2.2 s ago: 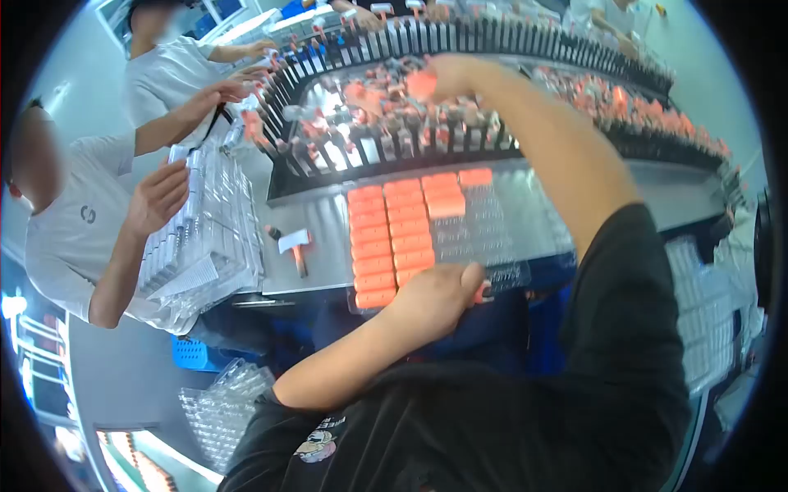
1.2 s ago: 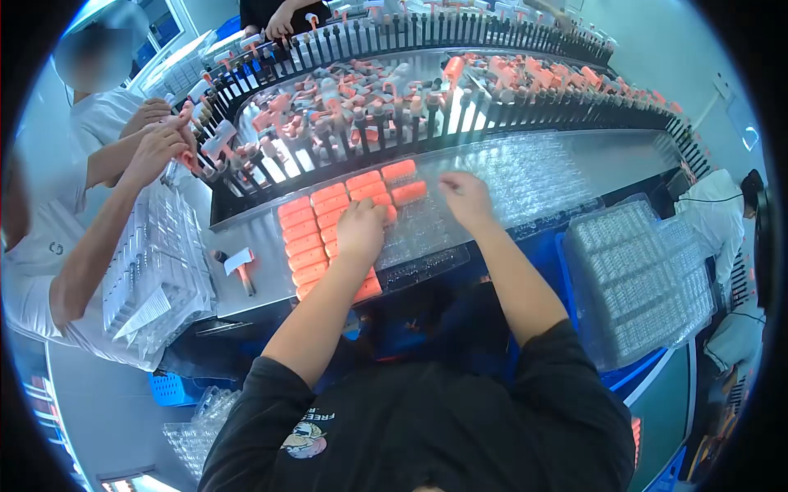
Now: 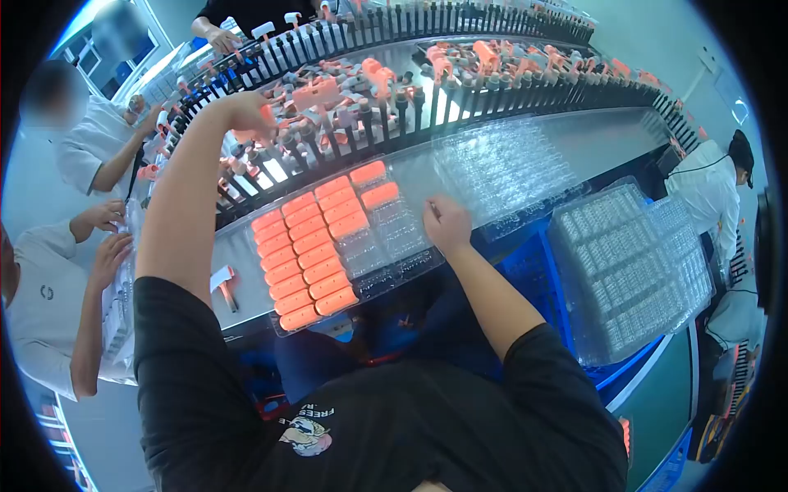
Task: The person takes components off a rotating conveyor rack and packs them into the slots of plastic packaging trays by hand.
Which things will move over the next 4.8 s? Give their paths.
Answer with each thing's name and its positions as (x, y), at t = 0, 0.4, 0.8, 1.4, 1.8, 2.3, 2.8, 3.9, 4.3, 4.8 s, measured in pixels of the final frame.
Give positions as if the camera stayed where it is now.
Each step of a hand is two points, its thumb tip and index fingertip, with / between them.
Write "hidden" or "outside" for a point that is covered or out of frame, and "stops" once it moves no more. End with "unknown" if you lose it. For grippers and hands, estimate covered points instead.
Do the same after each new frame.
orange plastic shell: (264, 118) (252, 184) (303, 363) (279, 367) (329, 294) (361, 231) (355, 235) stops
orange plastic shell: hidden hidden (388, 73) (300, 93) (362, 197) (372, 193) (367, 173) (370, 183) stops
orange plastic shell: hidden hidden hidden hidden hidden hidden hidden (334, 85) (321, 138) (384, 204)
left hand: (264, 138)/(262, 126) (248, 196)/(256, 171) (320, 375)/(311, 352) (296, 376)/(288, 358) (338, 308)/(322, 284) (360, 240)/(356, 214) (348, 241)/(345, 231) stops
right hand: (428, 205)/(428, 202) (432, 186)/(433, 185) (365, 74)/(377, 73) (304, 106)/(294, 93) (361, 205)/(357, 180) (389, 200)/(384, 190) (373, 180)/(366, 161) (328, 108)/(336, 99) (302, 156)/(302, 140) (380, 222)/(380, 204)

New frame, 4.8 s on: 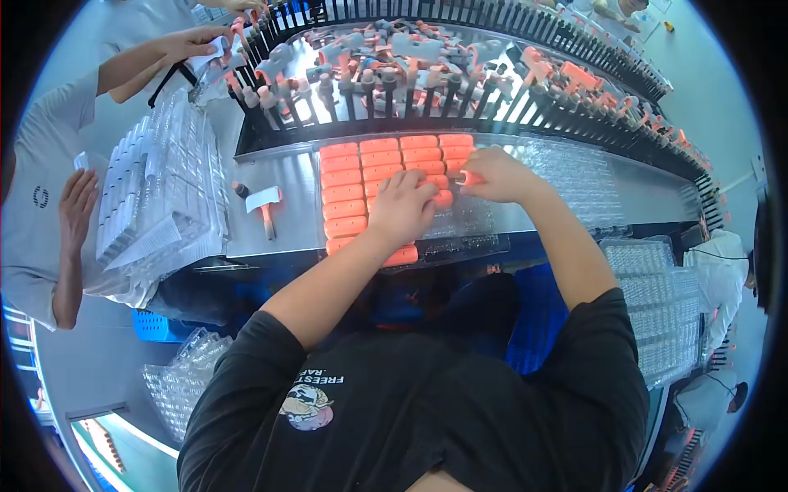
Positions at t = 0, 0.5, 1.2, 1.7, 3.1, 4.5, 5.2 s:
orange plastic shell: hidden hidden (440, 34) (473, 195) stops
orange plastic shell: hidden hidden hidden hidden (555, 56) (462, 213) (466, 215)
left hand: (429, 203)/(433, 194) (428, 204)/(432, 197) (431, 203)/(434, 193) (431, 204)/(432, 194) (430, 205)/(433, 195) (434, 207)/(436, 195) (452, 221)/(462, 202)
right hand: (467, 194)/(469, 177) (485, 107)/(488, 96) (445, 55)/(438, 39) (470, 204)/(465, 185) (557, 64)/(552, 49) (477, 207)/(485, 194) (485, 213)/(505, 190)

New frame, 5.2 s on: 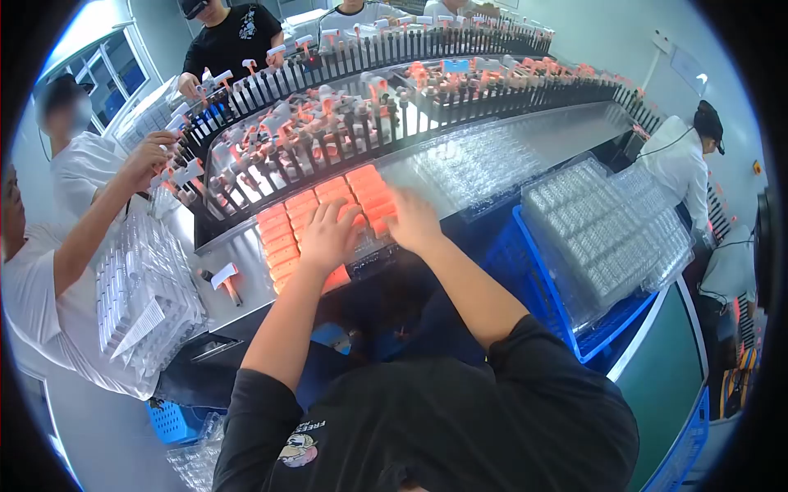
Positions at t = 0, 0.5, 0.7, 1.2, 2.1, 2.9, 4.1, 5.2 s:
left hand: (357, 230)/(358, 212) (379, 352)/(380, 343) (336, 361)/(332, 357) (303, 350)/(281, 334) (301, 353)/(276, 328) (302, 346)/(277, 328) (321, 353)/(314, 346) (328, 352)/(317, 341)
right hand: (390, 215)/(396, 189) (442, 253)/(455, 233) (426, 310)/(426, 300) (420, 325)/(420, 321) (416, 325)/(417, 319) stops

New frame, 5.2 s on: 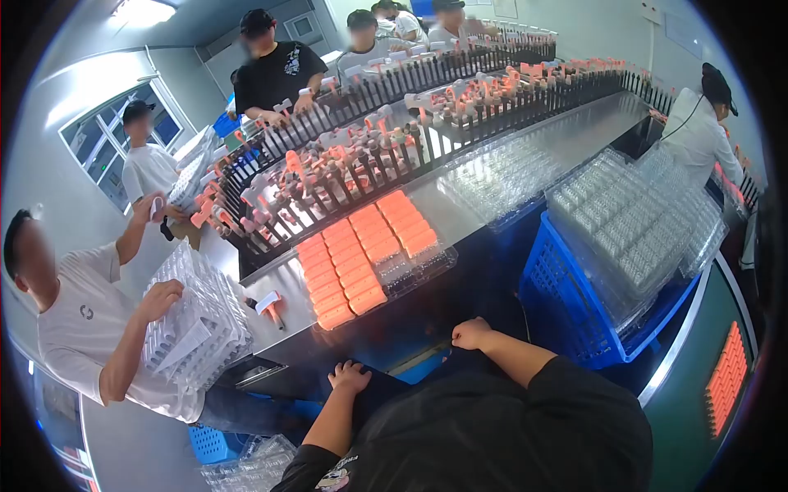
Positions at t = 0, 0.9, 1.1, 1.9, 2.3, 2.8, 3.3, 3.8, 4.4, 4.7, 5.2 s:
left hand: (371, 374)/(361, 364) (375, 373)/(366, 365) (374, 375)/(365, 367) (380, 373)/(372, 371) stops

